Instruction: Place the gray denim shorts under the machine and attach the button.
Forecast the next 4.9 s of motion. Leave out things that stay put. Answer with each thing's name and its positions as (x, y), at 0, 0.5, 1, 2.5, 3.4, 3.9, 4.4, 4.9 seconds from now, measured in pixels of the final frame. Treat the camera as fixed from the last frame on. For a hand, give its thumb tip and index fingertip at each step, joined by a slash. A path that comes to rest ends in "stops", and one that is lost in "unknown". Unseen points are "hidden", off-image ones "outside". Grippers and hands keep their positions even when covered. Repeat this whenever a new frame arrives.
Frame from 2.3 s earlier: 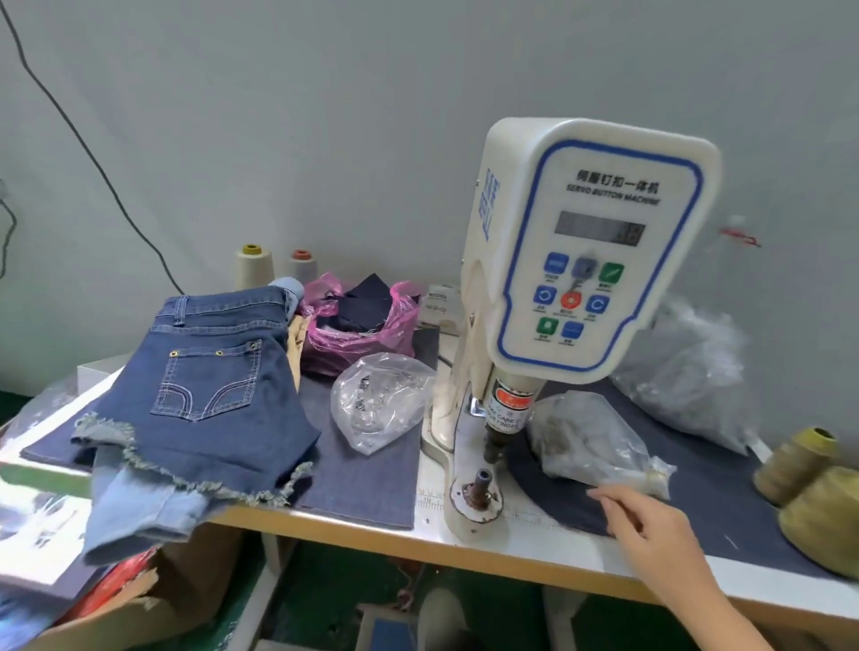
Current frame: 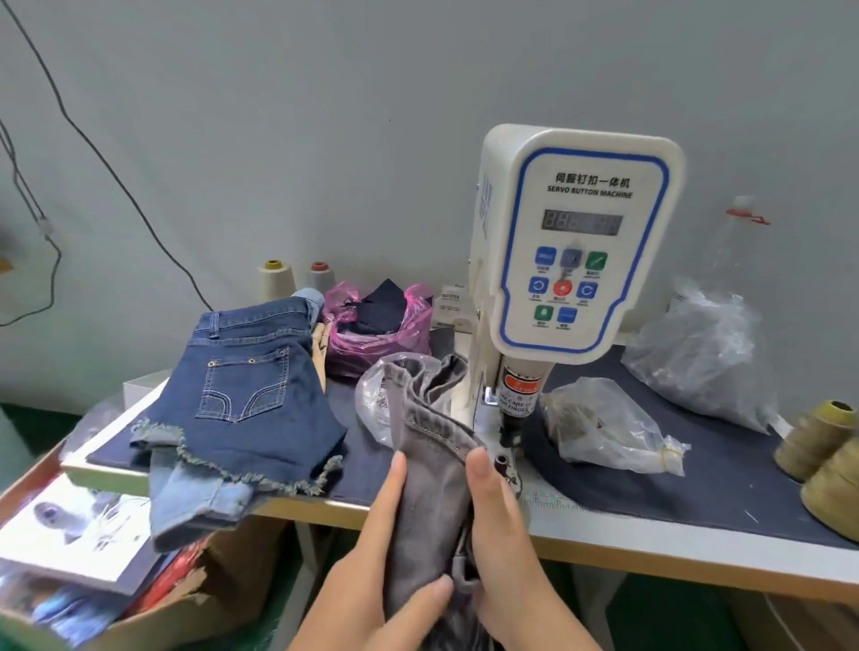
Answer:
gray denim shorts: hidden (299, 405) (243, 395) (237, 383) (245, 391) stops
small metal button part: hidden hidden hidden hidden (407, 405) (400, 455) (399, 461) (390, 458)

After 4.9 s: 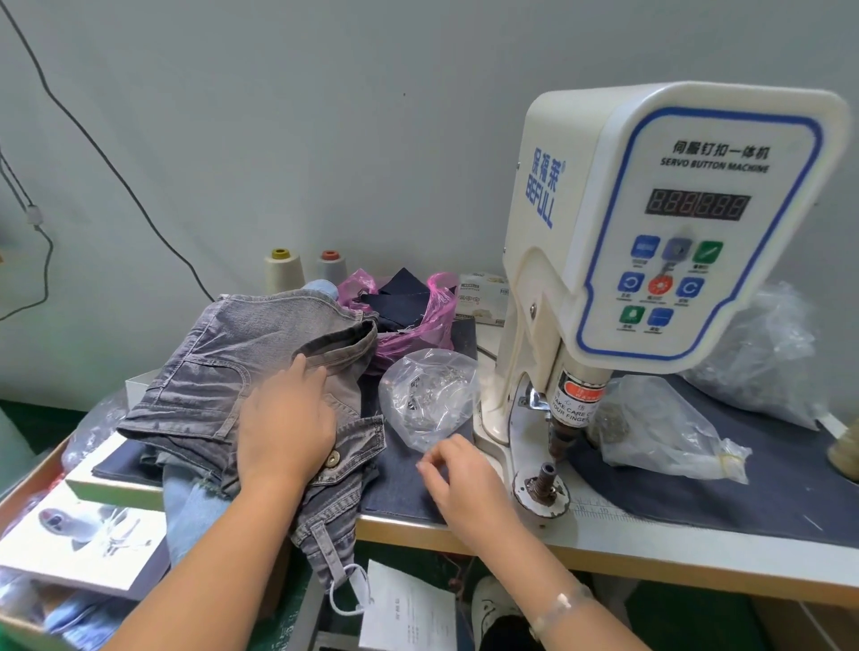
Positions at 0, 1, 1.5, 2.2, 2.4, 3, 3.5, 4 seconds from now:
gray denim shorts: (258, 392) (273, 395) (275, 395) (280, 398) (282, 399) (288, 392) (296, 387) (298, 390)
small knotted clear bag of rivets: (658, 430) (658, 430) (658, 430) (658, 430) (635, 429) (630, 426) (628, 427) (665, 430)
small metal button part: (420, 464) (547, 462) (549, 462) stops
right hand: (418, 455)/(422, 464) (542, 453)/(562, 467) (545, 465)/(561, 472) (675, 415)/(654, 414) (649, 430)/(642, 428) (627, 428)/(624, 427) (623, 438)/(620, 432) (620, 409)/(621, 421)

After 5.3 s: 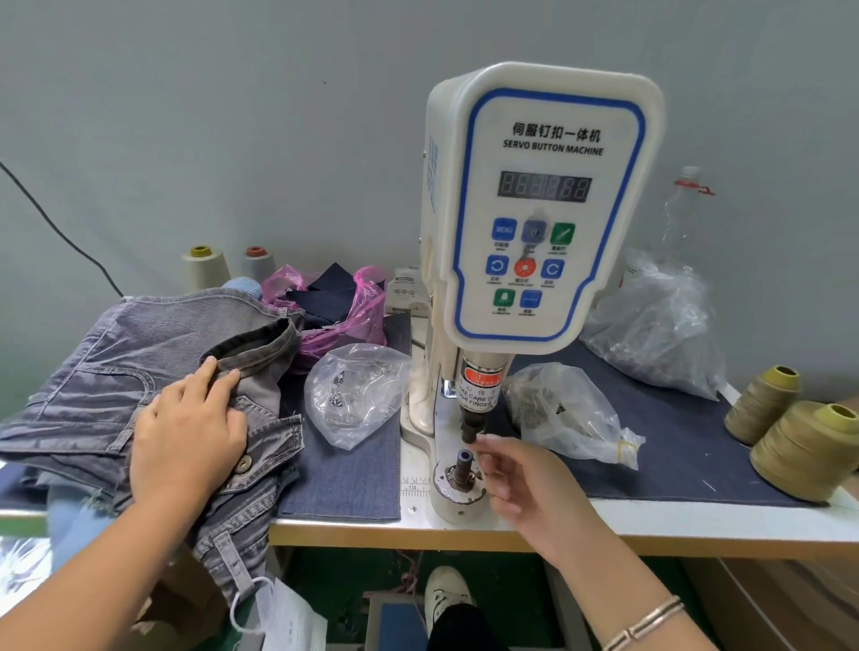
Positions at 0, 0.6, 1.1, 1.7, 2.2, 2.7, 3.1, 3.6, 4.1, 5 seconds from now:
gray denim shorts: (161, 396) (171, 388) (171, 388) (171, 388) (171, 388) (171, 388) (171, 388) (179, 415) (223, 409) (236, 417)
navy fabric strip: hidden hidden hidden (326, 305) (311, 288) (235, 370) (263, 436) (346, 468) (380, 432) (369, 369)
left hand: (231, 413)/(230, 383) (324, 327)/(339, 305) (311, 335)/(308, 321) (312, 312)/(318, 313) (287, 264)/(303, 260) (186, 350)/(202, 356) (202, 368)/(226, 360) (201, 400)/(165, 354) (330, 428)/(343, 417) (323, 337)/(337, 331)
right hand: (475, 445)/(469, 456) (521, 452)/(502, 442) (522, 455)/(504, 444) (521, 453)/(503, 444) (523, 454)/(505, 444) (537, 445)/(522, 432) (328, 501)/(305, 478) (313, 404)/(304, 413) (354, 342)/(344, 359) (381, 392)/(388, 385)

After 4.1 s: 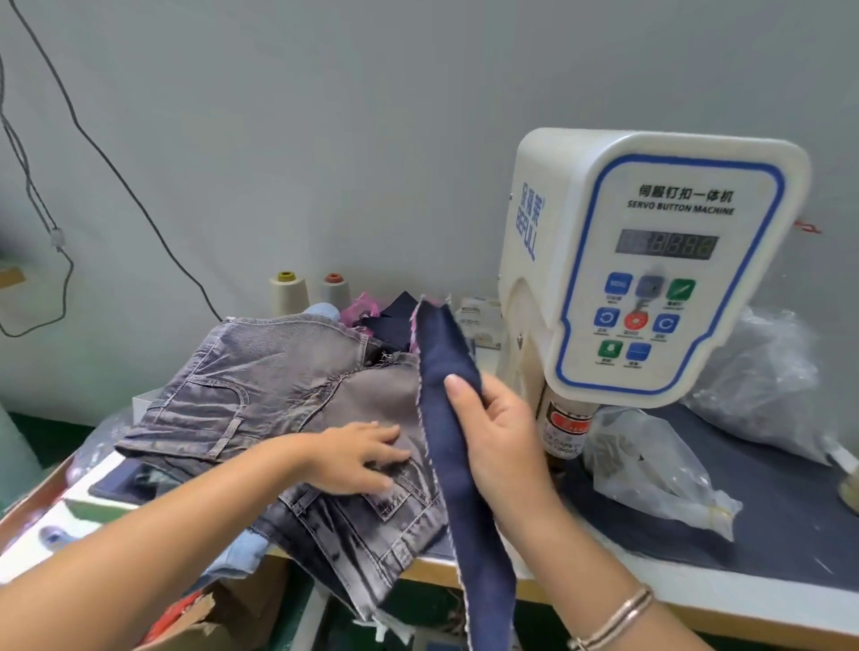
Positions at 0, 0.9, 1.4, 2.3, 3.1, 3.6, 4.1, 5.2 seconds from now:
gray denim shorts: (309, 430) (315, 436) (316, 429) (388, 525) (470, 600) (508, 623) (557, 618) (559, 596)
navy fabric strip: (463, 470) (438, 399) (428, 397) (499, 478) (572, 542) (601, 584) (592, 527) (599, 505)
left hand: (402, 456)/(412, 445) (394, 364)/(407, 359) (395, 366)/(392, 360) (402, 418)/(402, 416) (470, 498)/(458, 498) (507, 532)/(503, 530) (519, 496)/(511, 511) (503, 484)/(499, 474)
right hand: (441, 377)/(430, 393) (451, 424)/(457, 417) (438, 411)/(446, 406) (548, 528)/(562, 549) (638, 562)/(619, 557) (706, 612)/(691, 606) (688, 537)/(669, 536) (696, 520)/(677, 506)

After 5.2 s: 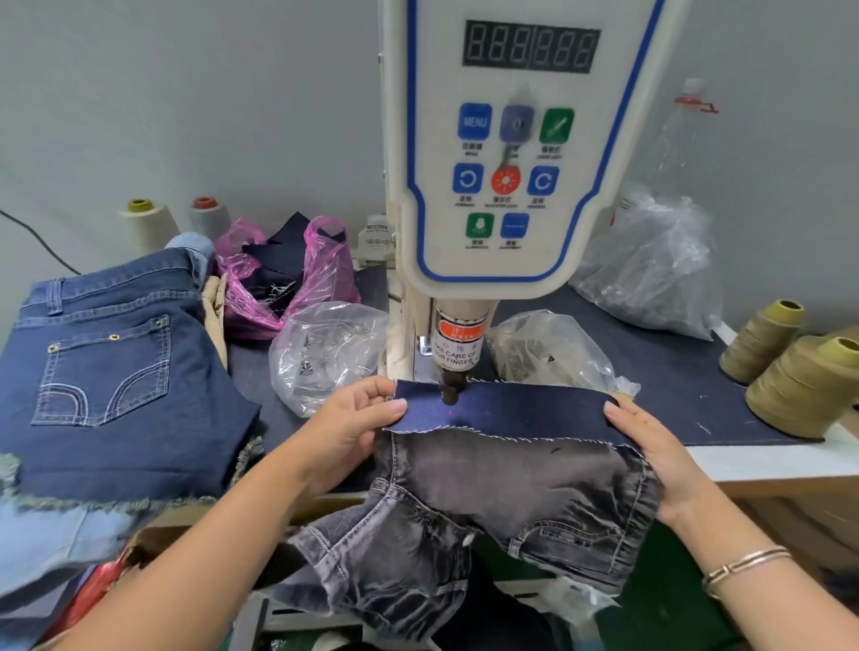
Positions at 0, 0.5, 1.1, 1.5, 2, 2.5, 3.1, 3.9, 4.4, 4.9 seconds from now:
gray denim shorts: (463, 510) (482, 510) (490, 522) (488, 522) (486, 523) (488, 523) (488, 524) (483, 559) (444, 575) (446, 553)
navy fabric strip: (507, 412) (514, 410) (521, 414) (519, 414) (515, 417) (518, 417) (517, 418) (480, 460) (435, 480) (402, 474)
small metal rivet: hidden hidden hidden hidden hidden hidden (449, 415) hidden hidden (292, 525)
left hand: (408, 408)/(406, 398) (422, 415)/(418, 397) (426, 410)/(443, 412) (429, 415)/(448, 406) (424, 422)/(440, 399) (422, 417)/(436, 395) (420, 417)/(432, 394) (422, 469)/(421, 455) (443, 450)/(408, 475) (438, 448)/(419, 463)
right hand: (598, 410)/(580, 400) (606, 407)/(604, 397) (611, 415)/(611, 410) (608, 414)/(611, 408) (604, 414)/(607, 406) (604, 416)/(606, 407) (605, 417)/(601, 409) (542, 446)/(508, 431) (518, 458)/(527, 476) (498, 428)/(495, 448)

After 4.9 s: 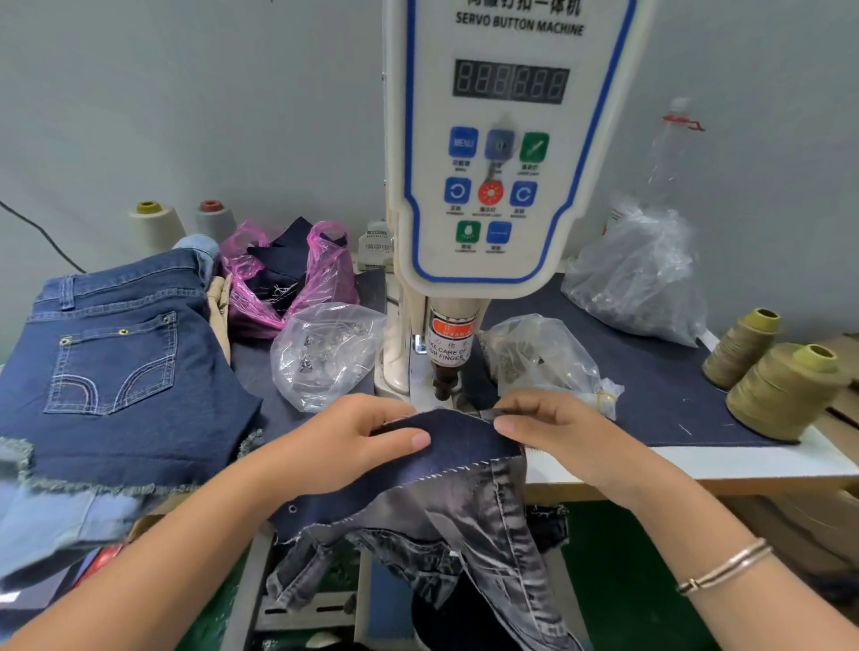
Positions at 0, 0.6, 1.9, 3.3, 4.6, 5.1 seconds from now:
gray denim shorts: (436, 537) (359, 525) (366, 529) stops
navy fabric strip: (396, 463) (321, 461) stops
small knotted clear bag of rivets: (542, 361) (523, 361) (525, 365) (544, 357) stops
small metal rivet: hidden hidden hidden (510, 414) (527, 419) (450, 403)
left hand: (430, 438)/(412, 454) (356, 434)/(350, 447) (358, 429)/(353, 444) (359, 427)/(341, 445) stops
right hand: (487, 421)/(483, 440) (525, 346)/(529, 345) (529, 349)/(530, 352) (510, 413)/(510, 410) (528, 417)/(528, 419) (441, 409)/(445, 417)

